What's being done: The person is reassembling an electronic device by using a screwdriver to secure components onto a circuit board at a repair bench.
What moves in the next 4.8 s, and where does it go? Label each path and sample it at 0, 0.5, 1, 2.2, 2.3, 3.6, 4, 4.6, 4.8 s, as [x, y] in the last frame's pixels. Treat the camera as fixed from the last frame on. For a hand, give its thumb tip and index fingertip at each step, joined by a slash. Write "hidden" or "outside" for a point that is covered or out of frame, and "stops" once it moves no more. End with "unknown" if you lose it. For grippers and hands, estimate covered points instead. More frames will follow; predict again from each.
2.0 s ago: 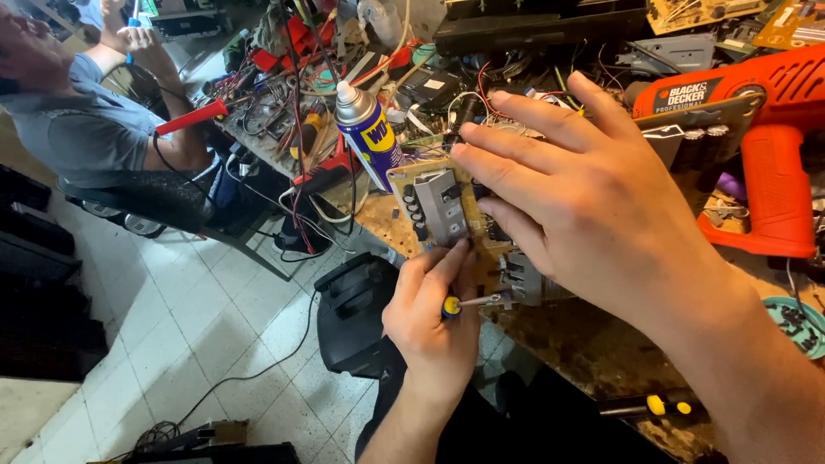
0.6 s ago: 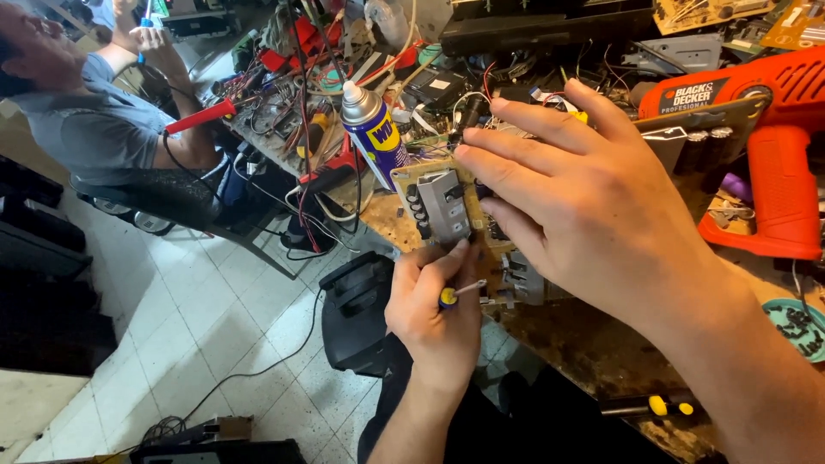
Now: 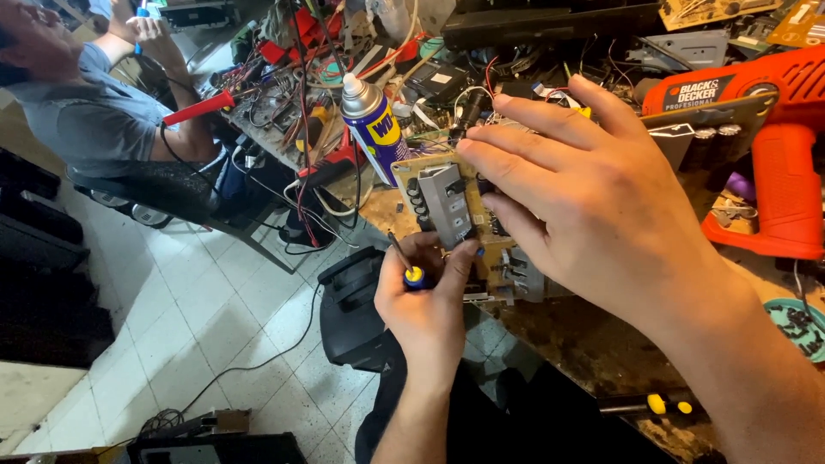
right hand: [493, 188]/[469, 153] [492, 187]/[469, 155] [495, 214]/[474, 145] [491, 227]/[473, 148] [492, 225]/[473, 148] [480, 230]/[472, 140] [479, 234]/[471, 142] stops

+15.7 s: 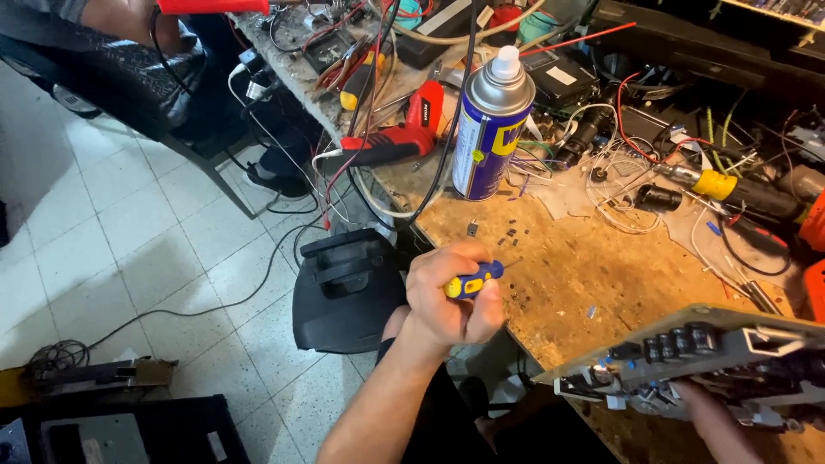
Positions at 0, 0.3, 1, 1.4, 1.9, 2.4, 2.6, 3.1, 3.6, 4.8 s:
blue and yellow screwdriver: [477, 277] [429, 333] outside outside outside outside outside outside outside outside
left hand: [496, 280]/[473, 270] [440, 352]/[401, 345] outside outside outside outside outside outside outside outside

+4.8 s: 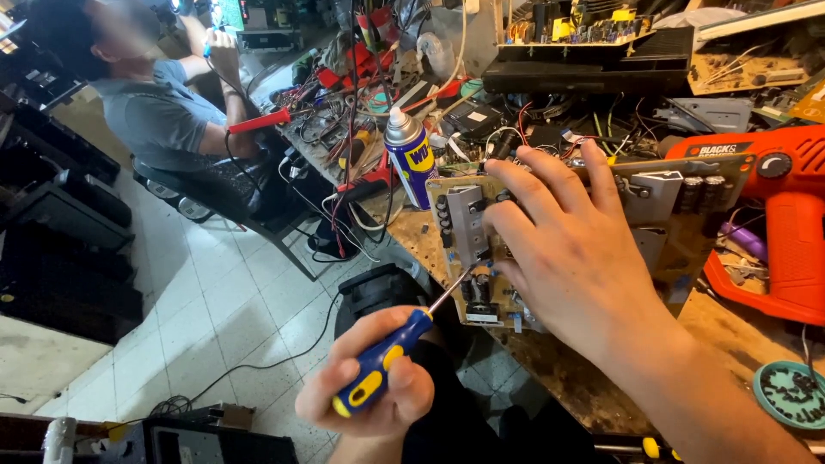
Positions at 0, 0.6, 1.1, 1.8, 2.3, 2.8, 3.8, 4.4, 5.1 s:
blue and yellow screwdriver: [396, 345] [402, 357] [404, 350] [410, 342] [438, 342] [491, 357] [512, 348] [513, 331] [519, 327]
large circuit board with metal heatsinks: [580, 245] [581, 243] [583, 243] [583, 244] [586, 242] [586, 243] [583, 244] [592, 252] [603, 256]
left hand: [406, 363]/[348, 365] [418, 367]/[356, 371] [422, 358]/[360, 362] [426, 351]/[370, 355] [460, 356]/[416, 354] [517, 388]/[506, 411] [545, 374]/[538, 385] [569, 372]/[508, 322] [514, 351]/[521, 346]
right hand: [503, 265]/[500, 224] [495, 256]/[498, 202] [490, 260]/[499, 200] [494, 257]/[502, 202] [496, 254]/[504, 204] [497, 252]/[504, 206] [499, 243]/[506, 209] [502, 251]/[517, 215] [527, 235]/[519, 219]

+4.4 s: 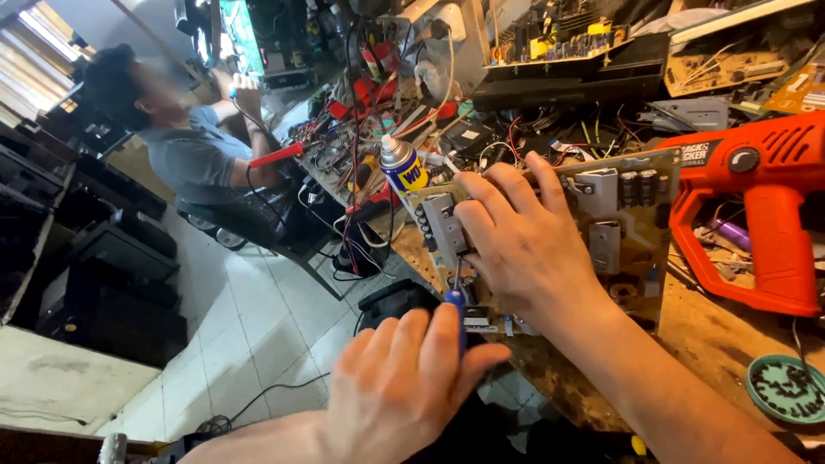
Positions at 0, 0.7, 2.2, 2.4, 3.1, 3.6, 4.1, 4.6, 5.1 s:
blue and yellow screwdriver: [455, 316] [468, 314] [465, 316] [464, 333] [439, 310] [451, 339] [450, 322] [457, 365] [469, 357]
large circuit board with metal heatsinks: [545, 247] [553, 251] [544, 261] [544, 264] [538, 263] [526, 261] [538, 261] [539, 254] [539, 254]
left hand: [503, 349]/[451, 309] [464, 336]/[469, 331] [497, 350]/[478, 324] [499, 346]/[482, 331] [448, 335]/[443, 311] [447, 313]/[463, 336] [461, 328]/[451, 294] [452, 331]/[468, 325] [459, 321]/[490, 316]
right hand: [469, 252]/[472, 218] [485, 236]/[474, 221] [469, 265]/[458, 212] [468, 265]/[447, 192] [471, 243]/[449, 191] [466, 249]/[448, 198] stops

